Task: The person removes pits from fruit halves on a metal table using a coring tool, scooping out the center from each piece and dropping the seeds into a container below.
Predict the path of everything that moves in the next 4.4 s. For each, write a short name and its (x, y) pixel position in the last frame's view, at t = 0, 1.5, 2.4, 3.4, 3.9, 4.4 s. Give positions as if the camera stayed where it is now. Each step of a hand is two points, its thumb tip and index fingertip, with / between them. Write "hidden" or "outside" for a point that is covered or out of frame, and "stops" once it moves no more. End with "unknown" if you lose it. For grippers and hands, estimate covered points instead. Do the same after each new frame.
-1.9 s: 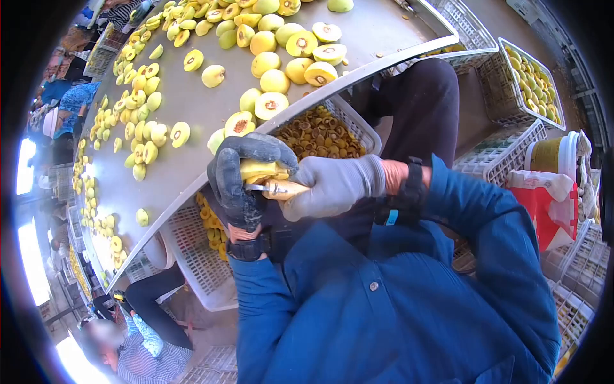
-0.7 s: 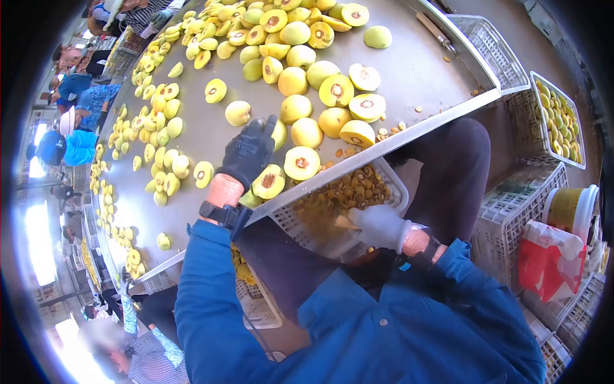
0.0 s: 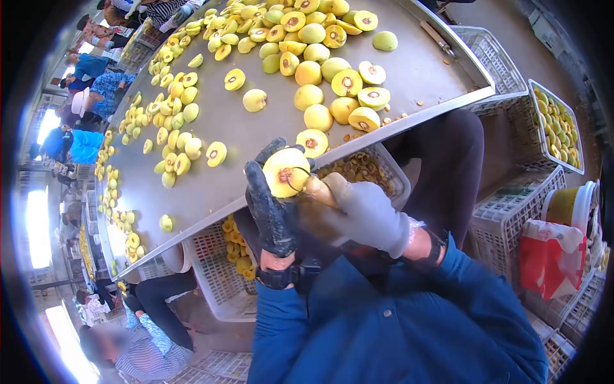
wooden-handled coring tool: (315, 187) (363, 197) (346, 192) (307, 212) (301, 211) (298, 211)
yellow peach half: (286, 173) (271, 184) hidden hidden hidden hidden
yellow peach half: (281, 159) (281, 159) (281, 155) (288, 206) hidden hidden
left hand: (272, 164)/(279, 143) (247, 184)/(264, 167) (285, 153)/(277, 136) (268, 204)/(276, 181) unknown
right hand: (318, 209)/(330, 195) (366, 204)/(375, 196) (345, 202)/(355, 194) (310, 231)/(324, 220) (311, 232)/(322, 218) (308, 234)/(313, 217)

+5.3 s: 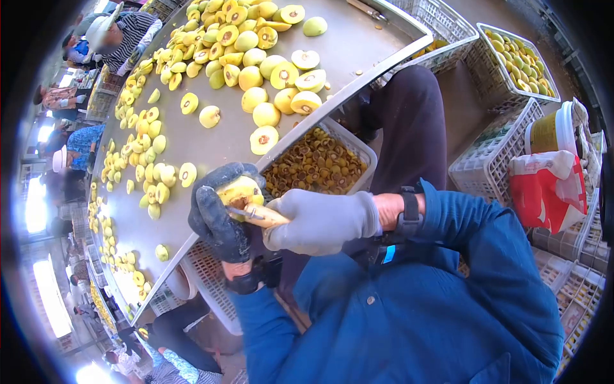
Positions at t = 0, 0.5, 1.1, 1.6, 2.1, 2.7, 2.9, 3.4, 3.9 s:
wooden-handled coring tool: (261, 215) (271, 218) (293, 178) (253, 215) (265, 240) (320, 191) (319, 195) (302, 148) (271, 163)
yellow peach half: (240, 195) (251, 200) (247, 193) hidden hidden hidden hidden hidden hidden
yellow peach half: (264, 140) (264, 140) (264, 140) (264, 140) (264, 140) (264, 140) (264, 140) (252, 138) (246, 182)
left hand: (200, 191)/(231, 171) (239, 201)/(238, 186) (223, 197)/(237, 177) (270, 289)/(260, 272) (286, 333)/(272, 318) (194, 268)/(186, 263) (206, 209)/(190, 200) (256, 139)/(236, 122) (226, 178)/(225, 159)
right hand: (276, 244)/(283, 247) (282, 235)/(280, 229) (295, 194)/(297, 197) (282, 257)/(265, 259) (299, 277)/(290, 284) (327, 202)/(331, 188) (325, 204)/(331, 191) (302, 165)/(304, 147) (260, 182)/(262, 157)

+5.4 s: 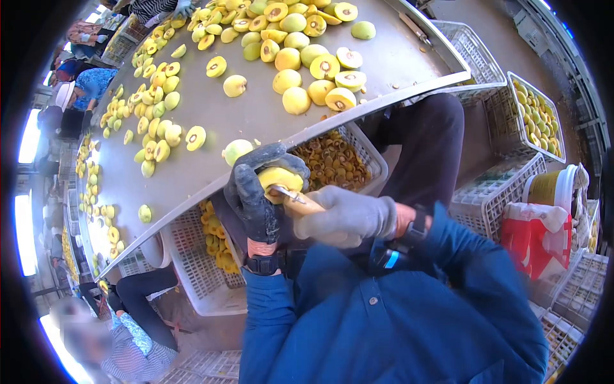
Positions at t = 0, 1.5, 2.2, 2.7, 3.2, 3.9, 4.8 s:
wooden-handled coring tool: (299, 202) (327, 186) (290, 174) (301, 152) (305, 135) (288, 185) (286, 185)
green-skinned peach half: (238, 152) (241, 135) (261, 168) (263, 157) (274, 173) (260, 179) (268, 174)
left hand: (241, 166)/(277, 151) (247, 139)/(239, 119) (257, 152)/(261, 140) (256, 151)/(234, 132) (281, 206)/(254, 179) (266, 200)/(244, 183) (240, 168)/(252, 150)
right hand: (303, 229)/(306, 233) (334, 195)/(340, 186) (293, 193)/(309, 179) (288, 178)/(289, 163) (289, 167)/(298, 140) (290, 203)/(299, 187) (291, 203)/(301, 188)

